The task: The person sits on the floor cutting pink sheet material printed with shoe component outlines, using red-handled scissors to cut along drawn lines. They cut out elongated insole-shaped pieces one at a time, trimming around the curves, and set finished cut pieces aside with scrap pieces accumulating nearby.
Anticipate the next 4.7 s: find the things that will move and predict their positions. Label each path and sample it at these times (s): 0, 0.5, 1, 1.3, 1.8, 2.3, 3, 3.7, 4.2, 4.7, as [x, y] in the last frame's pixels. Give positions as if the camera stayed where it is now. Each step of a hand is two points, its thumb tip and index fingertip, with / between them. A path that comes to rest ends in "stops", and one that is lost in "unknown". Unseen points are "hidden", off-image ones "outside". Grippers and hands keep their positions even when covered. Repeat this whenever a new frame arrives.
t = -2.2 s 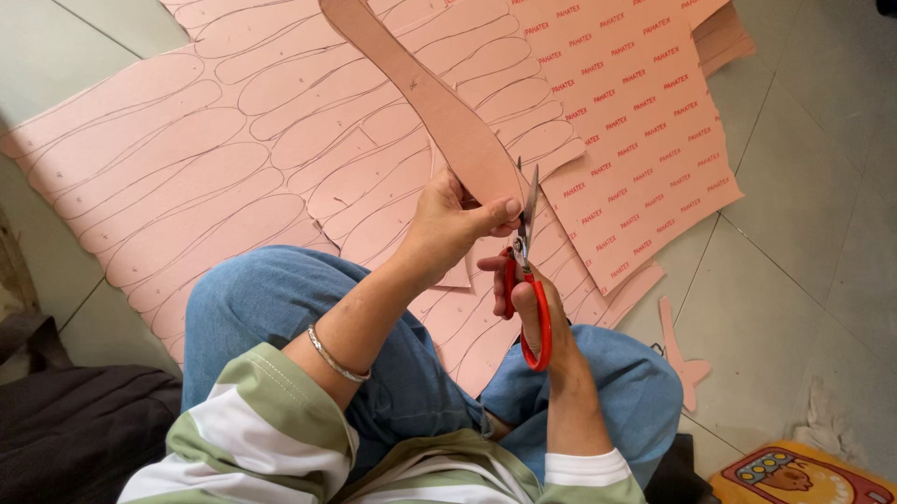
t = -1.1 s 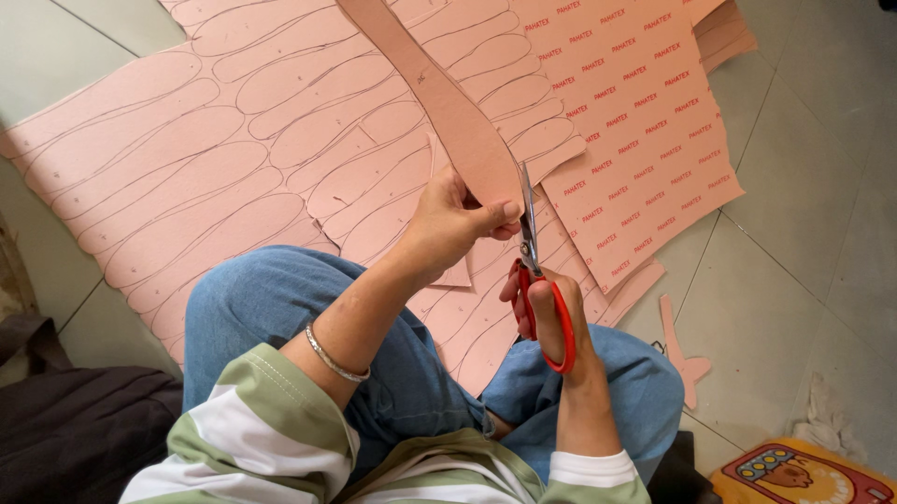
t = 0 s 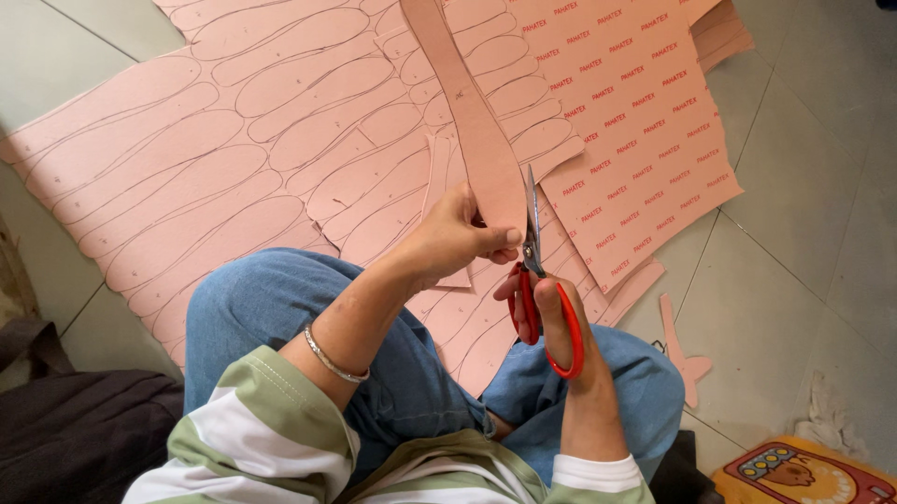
red-handled scissors: [533, 260] [527, 260] [594, 229] [698, 237] [685, 220] [552, 249] [640, 225] [532, 252] [526, 258] [526, 259]
pink insole-shaped piece: [472, 118] [464, 118] [460, 170] [545, 204] [521, 262] [473, 165] [512, 260] [506, 272] [506, 282] [506, 285]
left hand: [519, 231]/[517, 219] [519, 227]/[516, 224] [519, 222]/[525, 220] [453, 161]/[424, 121] [522, 240]/[517, 280] [493, 186]/[489, 153] [512, 266]/[512, 258] [515, 223]/[503, 237] [509, 223]/[500, 248] [507, 227]/[494, 247]
right hand: [559, 284]/[503, 301] [553, 279]/[510, 313] [550, 247]/[549, 246] [649, 256]/[653, 250] [629, 231]/[624, 235] [525, 270]/[518, 276] [601, 251]/[592, 258] [542, 266]/[495, 254] [548, 271]/[481, 274] [554, 264]/[480, 277]

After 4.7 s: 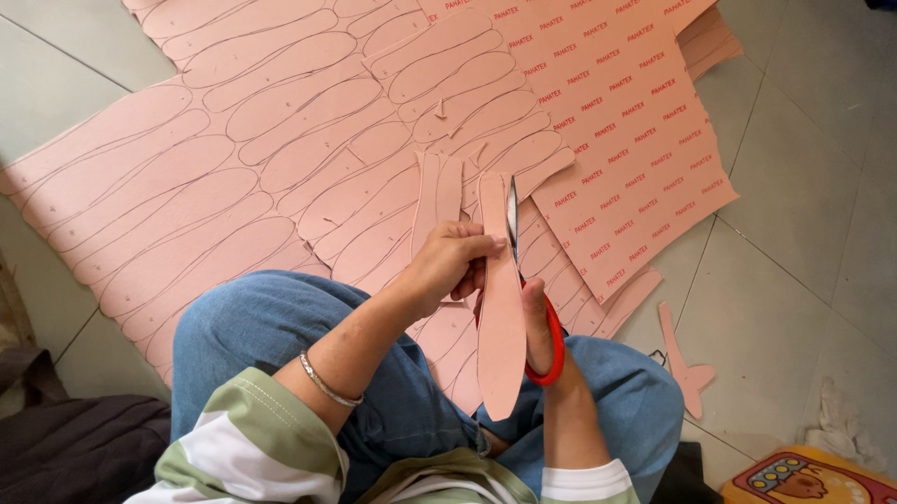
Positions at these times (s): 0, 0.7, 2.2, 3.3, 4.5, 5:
red-handled scissors: [519, 273] [513, 263] [506, 267] [517, 266] [541, 260] [644, 258]
pink insole-shaped piece: [500, 298] [512, 284] [522, 311] [517, 319] [529, 311] [540, 237]
left hand: [499, 240]/[487, 261] [497, 231]/[493, 250] [487, 210]/[499, 241] [495, 216]/[496, 253] [499, 221]/[500, 255] [483, 208]/[486, 216]
right hand: [545, 278]/[474, 291] [546, 256]/[481, 280] [504, 290]/[487, 285] [503, 297]/[494, 296] [531, 280]/[515, 292] [589, 267]/[587, 248]

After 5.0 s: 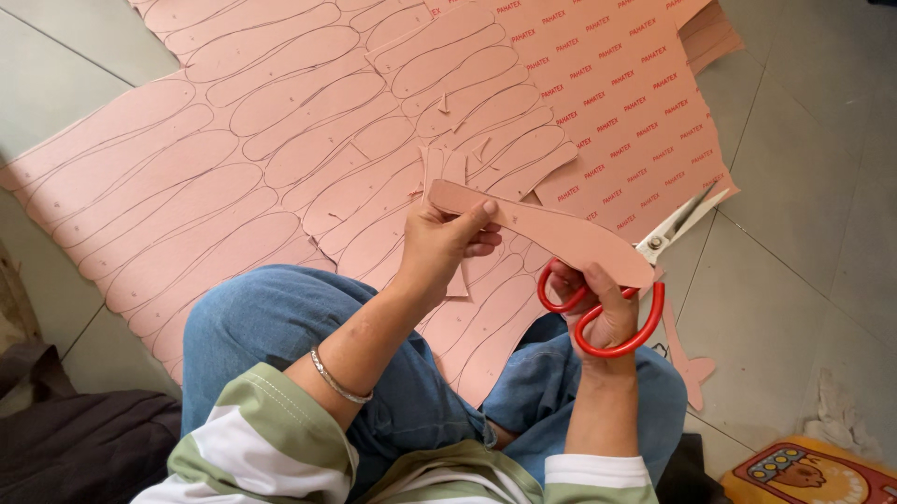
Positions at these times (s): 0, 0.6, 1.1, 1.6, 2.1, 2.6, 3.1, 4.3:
red-handled scissors: [648, 252] [629, 255] [663, 260] [568, 241] [515, 261] [510, 256] [513, 258] [532, 274]
pink insole-shaped piece: [544, 231] [528, 277] [527, 243] [409, 195] [388, 193] [390, 205] [389, 207] [393, 184]
left hand: [487, 203]/[489, 211] [526, 270]/[523, 256] [520, 248]/[516, 218] [509, 215]/[518, 210] [493, 195]/[488, 167] [493, 198]/[488, 175] [493, 198]/[487, 174] [499, 211]/[494, 185]
right hand: [592, 261]/[590, 242] [574, 277]/[577, 264] [606, 259]/[613, 259] [523, 260]/[514, 260] [519, 285]/[475, 275] [521, 279]/[466, 273] [537, 282]/[472, 291] [566, 297]/[512, 327]

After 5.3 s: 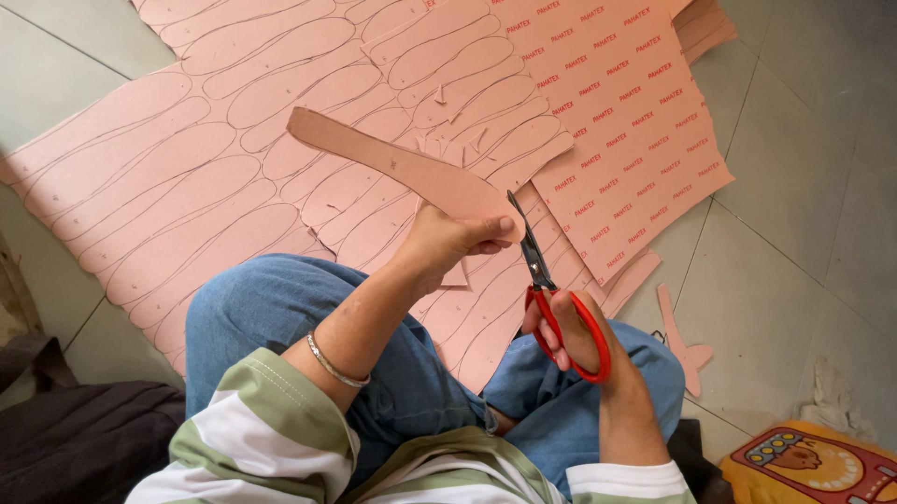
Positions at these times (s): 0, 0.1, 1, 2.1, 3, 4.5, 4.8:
red-handled scissors: [540, 276] [544, 266] [739, 264] [557, 260] [542, 260] [524, 250] [514, 250]
pink insole-shaped piece: [413, 172] [417, 170] [582, 244] [500, 202] [478, 208] [493, 166] [493, 166]
left hand: [506, 219]/[503, 219] [510, 224]/[506, 221] [502, 232]/[500, 238] [483, 177]/[479, 182] [455, 153]/[457, 152] [488, 199]/[489, 185] [490, 201]/[489, 183]
right hand: [566, 290]/[530, 330] [559, 286]/[526, 309] [683, 255]/[679, 254] [519, 287]/[517, 281] [509, 288]/[511, 279] [519, 273]/[501, 273] [524, 278]/[492, 280]

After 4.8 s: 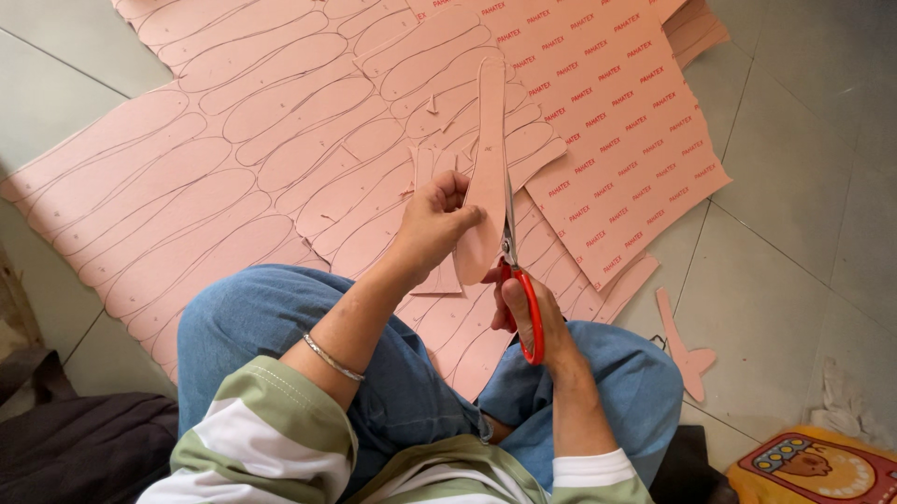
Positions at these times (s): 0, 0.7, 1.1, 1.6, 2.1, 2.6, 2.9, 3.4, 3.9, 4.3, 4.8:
pink insole-shaped piece: [486, 174] [478, 184] [479, 185] [482, 189] [486, 193] [487, 198] [491, 205] [483, 219] [489, 226] [494, 232] [496, 239]
left hand: [484, 208]/[483, 191] [485, 195]/[474, 210] [485, 193]/[481, 209] [486, 200]/[485, 211] [489, 203]/[485, 214] [490, 208]/[484, 222] [493, 211]/[486, 225] [473, 174]/[473, 206] [478, 184]/[470, 215] [482, 190]/[476, 222] [487, 197]/[483, 228]
right hand: [518, 284]/[489, 287] [524, 279]/[496, 313] [528, 288]/[498, 318] [535, 277]/[496, 312] [535, 271]/[496, 309] [534, 261]/[487, 295] [538, 258]/[482, 291] [532, 265]/[478, 279] [537, 263]/[478, 279] [540, 255]/[473, 274] [540, 257]/[479, 251]

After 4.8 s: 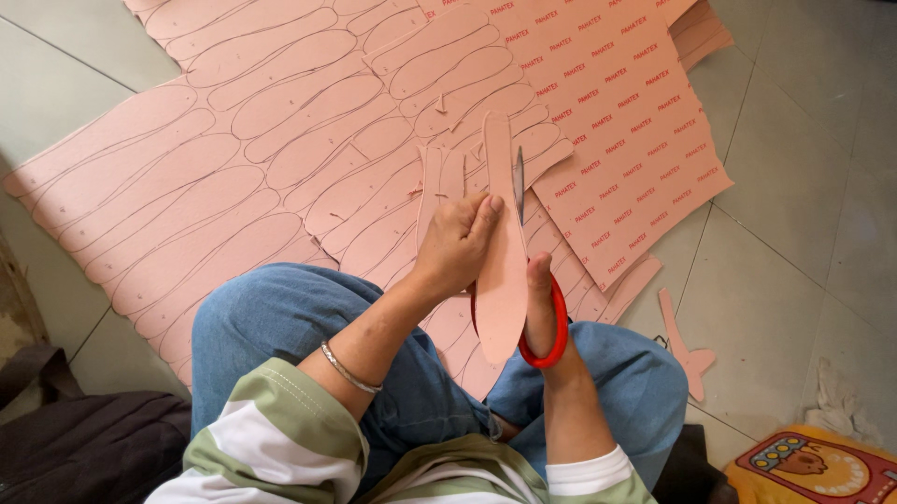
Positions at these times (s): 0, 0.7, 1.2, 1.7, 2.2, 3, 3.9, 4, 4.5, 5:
red-handled scissors: [523, 246] [526, 246] [508, 260] [507, 260] [508, 262] [513, 257] [518, 252] [518, 254] [521, 243] [613, 239]
pink insole-shaped piece: [505, 239] [504, 257] [486, 268] [486, 276] [485, 277] [489, 286] [493, 294] [492, 294] [491, 283] [499, 227]
left hand: [496, 197]/[491, 228] [499, 208]/[490, 243] [481, 182]/[475, 223] [487, 188]/[476, 228] [491, 189]/[479, 233] [495, 200]/[484, 237] [501, 210]/[486, 246] [502, 209]/[486, 246] [492, 195]/[481, 236] [450, 172]/[455, 187]
right hand: [548, 258]/[485, 250] [549, 256]/[482, 264] [527, 273]/[469, 278] [528, 272]/[458, 281] [530, 277]/[463, 276] [536, 275]/[473, 267] [542, 268]/[475, 274] [542, 272]/[476, 274] [540, 248]/[478, 272] [548, 272]/[564, 250]

